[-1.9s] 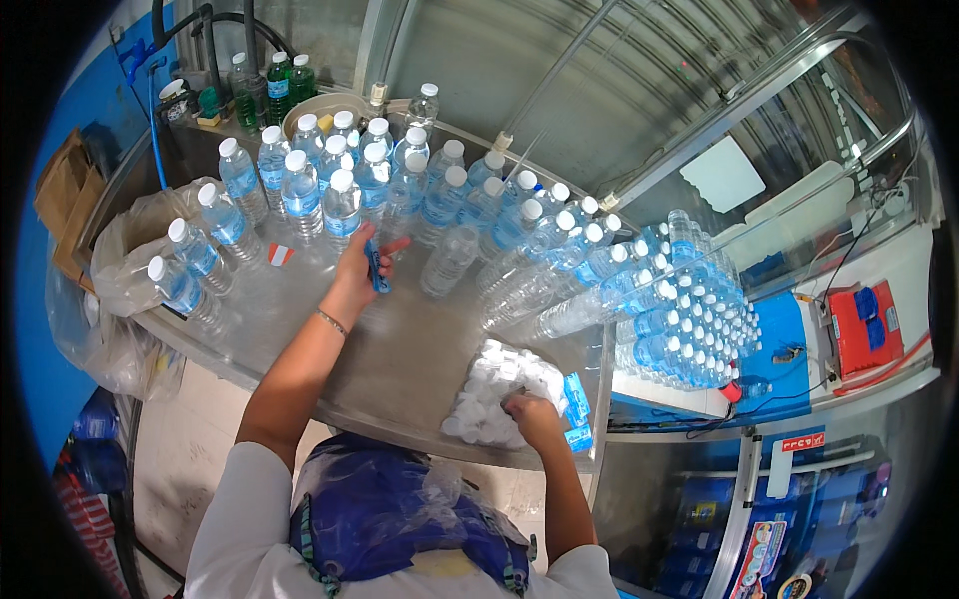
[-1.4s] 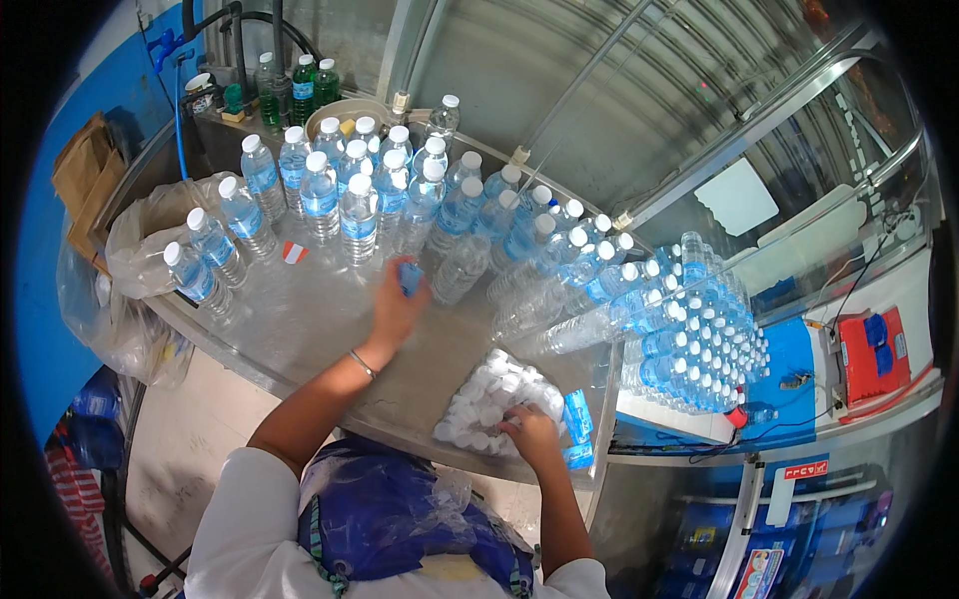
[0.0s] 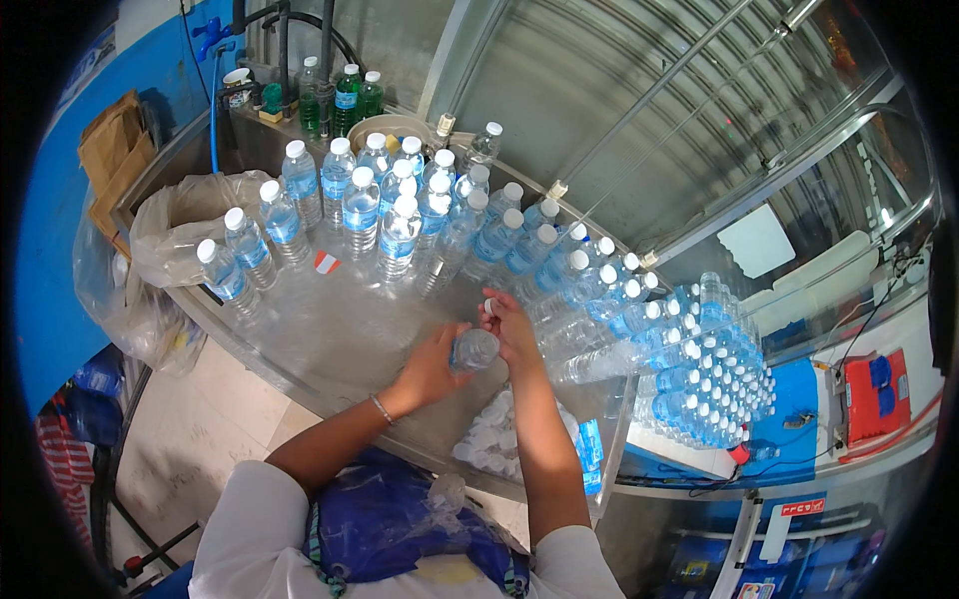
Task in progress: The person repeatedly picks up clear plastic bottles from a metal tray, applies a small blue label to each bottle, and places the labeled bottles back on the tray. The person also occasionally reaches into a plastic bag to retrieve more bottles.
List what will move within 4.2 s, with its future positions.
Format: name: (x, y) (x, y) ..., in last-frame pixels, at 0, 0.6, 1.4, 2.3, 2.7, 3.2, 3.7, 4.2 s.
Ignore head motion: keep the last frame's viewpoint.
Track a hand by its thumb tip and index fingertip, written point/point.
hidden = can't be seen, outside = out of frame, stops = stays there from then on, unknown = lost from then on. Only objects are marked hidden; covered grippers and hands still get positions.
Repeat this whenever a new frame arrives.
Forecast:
clear plastic bottle: (474, 350) (475, 346) (414, 305) (395, 289) stops
clear plastic bottle: hidden hidden (501, 298) (508, 326) (495, 331) (490, 301) stops
clear plastic bottle: hidden hidden hidden hidden hidden hidden (609, 358) (549, 330)
clear plastic bottle: (602, 362) (602, 362) (602, 362) (602, 362) (602, 362) (602, 362) (632, 408) (615, 353)
blue sleeve label: (454, 353) (469, 291) hidden (341, 302) (336, 303) (408, 357) (573, 377) (540, 352)
white bottle cap: (490, 305) (465, 299) (423, 288) (396, 264) stops
left hand: (465, 375)/(460, 327) (476, 313)/(475, 277) (417, 334)/(404, 288) (350, 322)/(343, 275) (343, 320)/(342, 276) (409, 369)/(425, 343) (570, 394)/(580, 358) (548, 364)/(537, 323)
right hand: (491, 298)/(483, 289) (499, 342)/(501, 318) (505, 292)/(544, 262) (516, 305)/(494, 306) (534, 304)/(529, 291) (510, 317)/(565, 296) (634, 404)/(682, 391) (611, 357)/(642, 335)

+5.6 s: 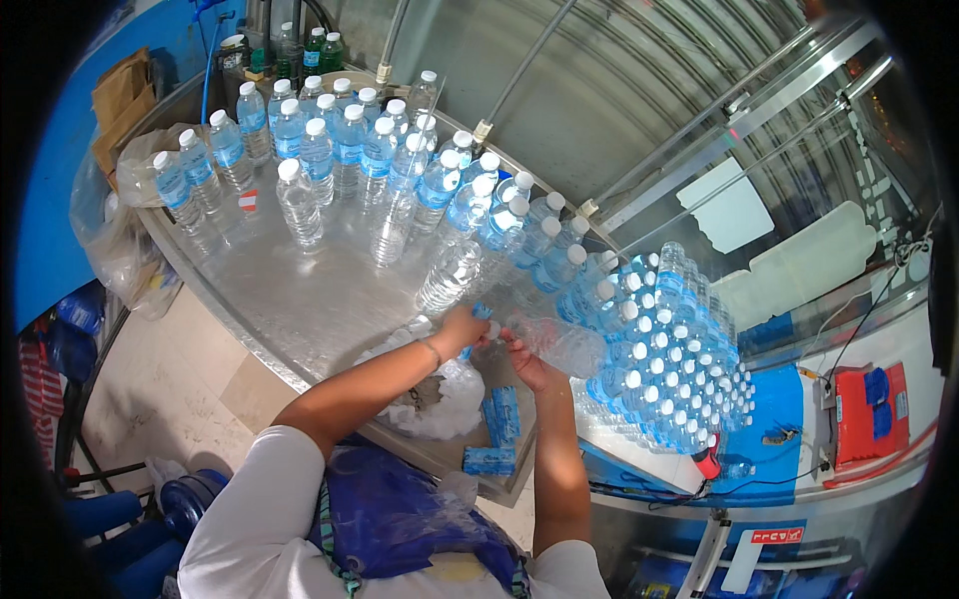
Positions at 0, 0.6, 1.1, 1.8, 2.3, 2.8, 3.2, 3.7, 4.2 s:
clear plastic bottle: (451, 276) (451, 276) (455, 272) (456, 276) (448, 273) (455, 272) (465, 307) (362, 365) (378, 321)
clear plastic bottle: (557, 344) (553, 322) (520, 312) stops
blue sleeve label: (479, 314) (501, 318) (472, 264) (429, 298) (512, 271) (447, 267) (445, 310) (372, 350) (363, 318)
left hand: (490, 327)/(489, 324) (493, 327)/(499, 316) (455, 274)/(480, 247) (438, 310)/(450, 301) (439, 283)/(440, 241) (458, 307)/(454, 247) (437, 360)/(457, 320) (347, 381)/(402, 410) (368, 369)/(373, 318)
right hand: (548, 319)/(519, 313) (541, 335)/(572, 307) (515, 310)/(563, 286) (443, 319)/(461, 302) (526, 294)/(524, 285) (460, 266)/(468, 241) (530, 280)/(527, 257) (484, 330)/(483, 320) (511, 347)/(509, 339)

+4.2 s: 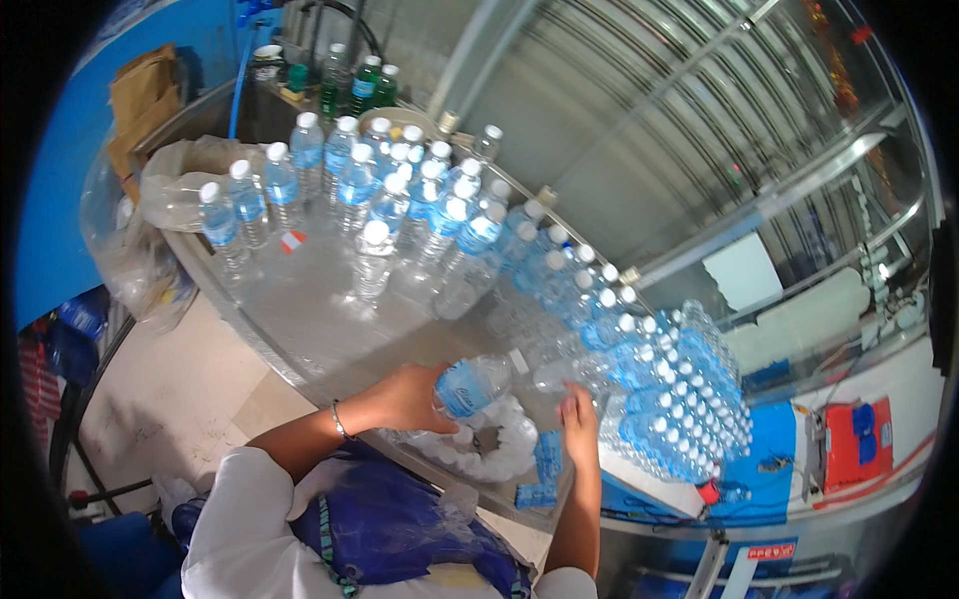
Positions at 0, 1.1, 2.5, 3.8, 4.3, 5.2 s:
clear plastic bottle: (372, 262) (372, 262) (374, 244) (369, 369) (372, 331) (346, 227)
clear plastic bottle: (469, 388) (319, 205) stops
blue sleeve label: (462, 389) (318, 203) stops
blue sleeve label: hidden (546, 453) (393, 238) (368, 351) (376, 318) (346, 226)
white bottle cap: (376, 232) (376, 232) (371, 231) hidden (415, 270) (348, 193)
left hand: (453, 429)/(450, 378) (355, 310)/(356, 290) (383, 272)/(358, 209) (352, 391)/(417, 381) (381, 364)/(374, 306) (345, 259)/(323, 235)
right hand: (565, 401)/(562, 392) (559, 447)/(559, 442) (417, 262)/(416, 244) (445, 289)/(445, 289) (422, 261)/(426, 271) (466, 358)/(463, 347)

